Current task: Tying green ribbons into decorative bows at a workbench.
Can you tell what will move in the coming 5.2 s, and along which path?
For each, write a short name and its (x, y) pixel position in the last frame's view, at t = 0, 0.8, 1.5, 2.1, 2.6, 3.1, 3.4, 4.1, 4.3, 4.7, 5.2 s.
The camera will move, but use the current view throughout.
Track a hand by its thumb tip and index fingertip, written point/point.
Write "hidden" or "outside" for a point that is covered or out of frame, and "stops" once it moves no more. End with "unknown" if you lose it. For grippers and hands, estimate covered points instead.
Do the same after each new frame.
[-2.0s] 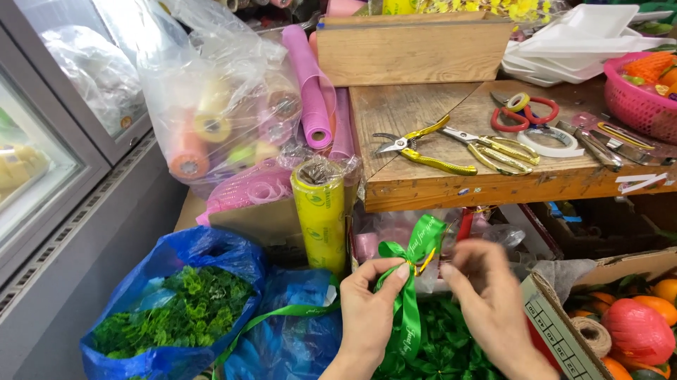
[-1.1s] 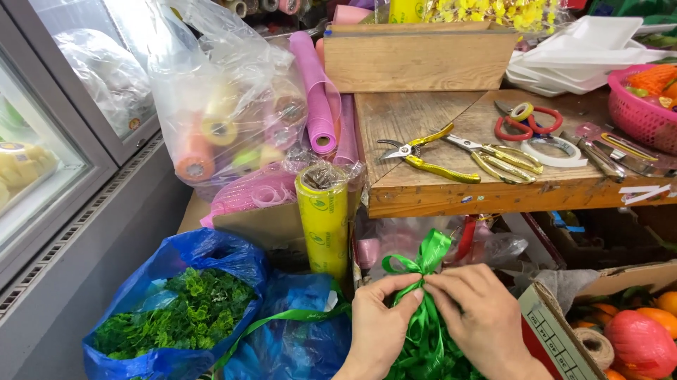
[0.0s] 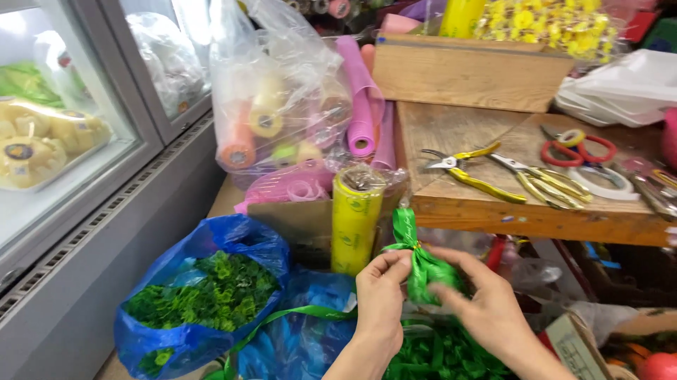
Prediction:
green ribbon bow: (417, 264) (451, 293) (457, 303) (466, 308) (469, 308) (454, 291) (451, 291) (465, 303) (469, 306) (465, 303) (454, 291)
gold twist tie: (417, 246) (437, 274) (457, 302) hidden hidden hidden hidden hidden hidden hidden (455, 290)
left hand: (408, 259)/(413, 257) (456, 306)/(447, 301) (437, 267)/(431, 272) (445, 276)/(441, 278) (477, 308)/(459, 282) (457, 294)/(445, 280) (455, 297)/(444, 284) (466, 301)/(459, 289) (469, 304)/(464, 295) (473, 308)/(464, 289) (465, 307)/(456, 280)
right hand: (432, 290)/(431, 253) (471, 294)/(462, 268) (473, 289)/(472, 289) (469, 281)/(455, 277) (463, 283)/(474, 296) (490, 282)/(477, 253) (465, 305)/(467, 283) (468, 281)/(465, 278) (473, 282)/(470, 278) (470, 282)/(469, 291) (466, 300)/(464, 296)

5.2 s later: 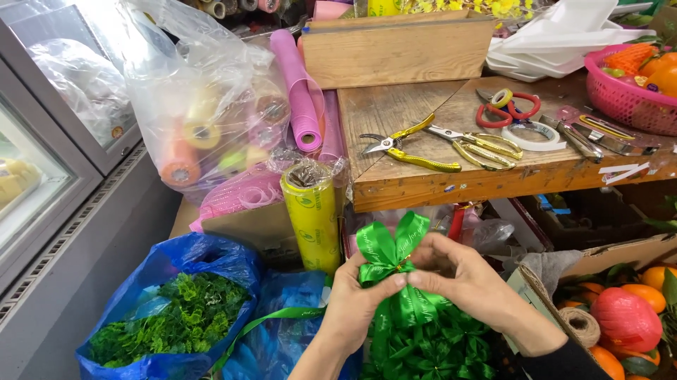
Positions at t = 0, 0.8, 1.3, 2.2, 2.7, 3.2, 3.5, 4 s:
green ribbon bow: (400, 266) (469, 233) (464, 235) (352, 291) (346, 284) (339, 259) (349, 262) (346, 259)
gold-handled scissors: (474, 146) (474, 146) (474, 146) (468, 144) (509, 205) (448, 259) (403, 298) (413, 295)
gold twist tie: (401, 265) (469, 231) (463, 228) hidden hidden hidden hidden hidden
left hand: (409, 280)/(401, 255) (414, 309)/(412, 293) (410, 302)/(409, 289) (350, 276)/(359, 250) (353, 268)/(351, 228) (357, 274)/(347, 213) (365, 276)/(354, 215) (362, 274)/(348, 211)
right hand: (412, 273)/(412, 268) (484, 227)/(479, 208) (483, 225)/(479, 213) (480, 157)/(491, 141) (497, 243)/(481, 226) unknown

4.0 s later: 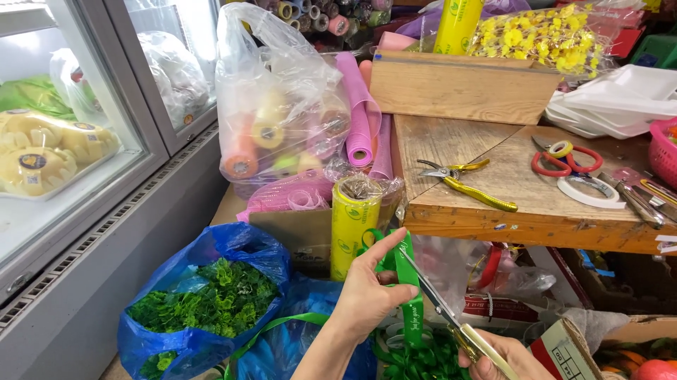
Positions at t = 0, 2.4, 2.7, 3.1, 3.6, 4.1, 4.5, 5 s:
green ribbon bow: (400, 274) (399, 259) (380, 250) (430, 300) hidden hidden hidden hidden
gold-handled scissors: (455, 325) (431, 315) (446, 343) (571, 264) (547, 190) (558, 200) stops
left hand: (416, 292)/(407, 229) (408, 271)/(391, 229) (379, 246)/(374, 223) (449, 299)/(455, 304) (522, 355)/(533, 355) (404, 279)/(408, 274) (323, 246)/(330, 242) (351, 261)/(357, 263)
right hand: (476, 350)/(451, 332) (450, 333)/(424, 359) (478, 342)/(441, 337) (546, 254)/(568, 266) (538, 190)/(558, 171) outside (440, 352)/(445, 339) (428, 369)/(435, 360)

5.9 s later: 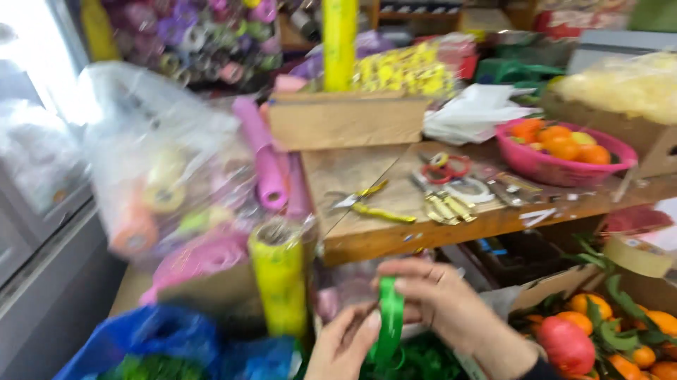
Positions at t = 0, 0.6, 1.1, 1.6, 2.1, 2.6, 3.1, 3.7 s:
green printed ribbon length: (389, 317) (367, 327) (374, 348) (389, 324) (394, 334) (383, 326) (218, 298) (283, 307)
left hand: (375, 320)/(384, 309) (368, 332)/(376, 329) (375, 341)/(381, 341) (382, 346)/(382, 344) (397, 354)/(390, 356) (388, 345)/(384, 348) (240, 298)/(230, 309) (297, 307)/(287, 317)
right hand: (396, 288)/(381, 270) (421, 309)/(412, 281) (398, 332)/(381, 316) (406, 306)/(398, 301) (408, 305)/(395, 291) (386, 329)/(401, 334) (355, 227)/(353, 223) (353, 245)/(361, 258)

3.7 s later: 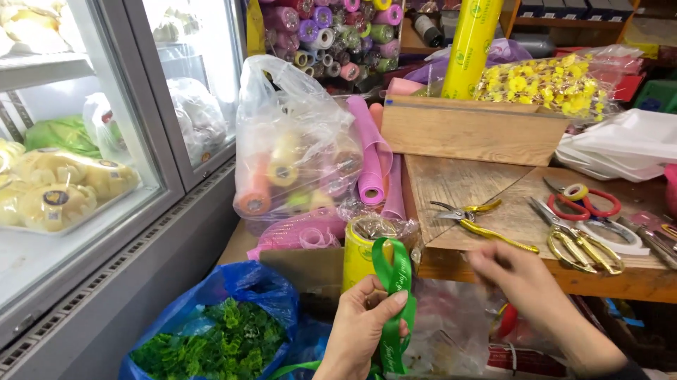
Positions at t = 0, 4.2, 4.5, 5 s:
green printed ribbon length: (394, 290) hidden (488, 341) (507, 348)

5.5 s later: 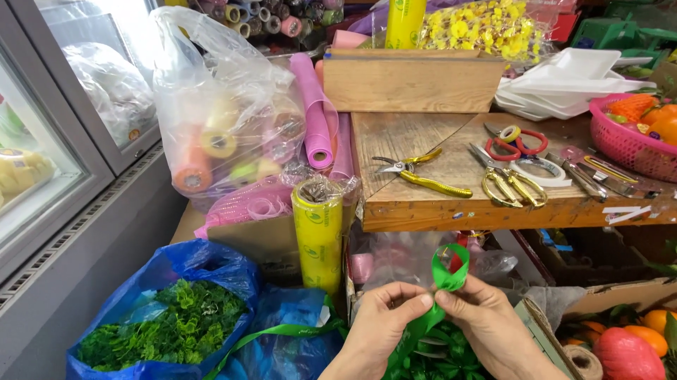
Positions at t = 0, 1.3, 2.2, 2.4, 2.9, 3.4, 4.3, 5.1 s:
green printed ribbon length: (444, 283) (373, 347) (462, 348) (483, 367) (442, 334) (421, 306) (430, 298) (428, 304)
white ribbon spool: hidden hidden hidden (401, 306) (409, 338) (416, 365) stops
left hand: (432, 297)/(429, 297) (353, 279)/(339, 273) (369, 133)/(377, 172) (397, 196)/(386, 208) (418, 280)/(438, 344) (385, 276)/(388, 286) (419, 308)/(417, 283) (421, 318)/(425, 284)
right hand: (439, 292)/(432, 280) outside outside outside (441, 372)/(435, 361) (432, 303)/(418, 292) (440, 292)/(424, 282) (419, 306)/(417, 304)

